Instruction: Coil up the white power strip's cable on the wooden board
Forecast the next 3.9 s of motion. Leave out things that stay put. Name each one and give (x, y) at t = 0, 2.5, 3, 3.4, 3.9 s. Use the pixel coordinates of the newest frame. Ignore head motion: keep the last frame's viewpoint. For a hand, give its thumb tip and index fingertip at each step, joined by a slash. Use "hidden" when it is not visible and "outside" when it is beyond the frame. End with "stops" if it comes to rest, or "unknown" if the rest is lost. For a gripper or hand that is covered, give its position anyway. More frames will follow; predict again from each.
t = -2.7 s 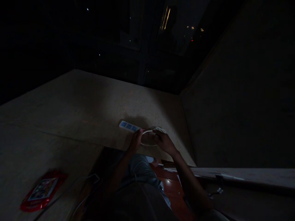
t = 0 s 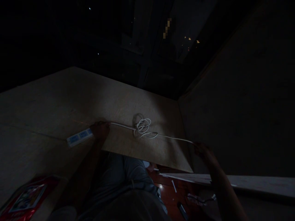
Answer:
white power strip with cable: (84, 136) (105, 138) stops
right hand: (196, 144)/(194, 145) (114, 137)/(118, 137) (126, 120)/(127, 119) (127, 123)/(126, 123) (125, 128)/(124, 130)

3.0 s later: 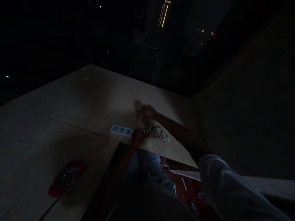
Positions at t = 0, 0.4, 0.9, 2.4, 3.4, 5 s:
white power strip with cable: (125, 131) (125, 132) (125, 131) (124, 130) (121, 130) (134, 113)
left hand: (149, 133)/(147, 132) (147, 134)/(147, 131) (147, 130)/(147, 127) (146, 125)/(143, 125) (138, 131)/(141, 128) (123, 117)/(123, 116)
right hand: (142, 116)/(143, 115) (142, 118)/(141, 119) (141, 123)/(141, 125) unknown

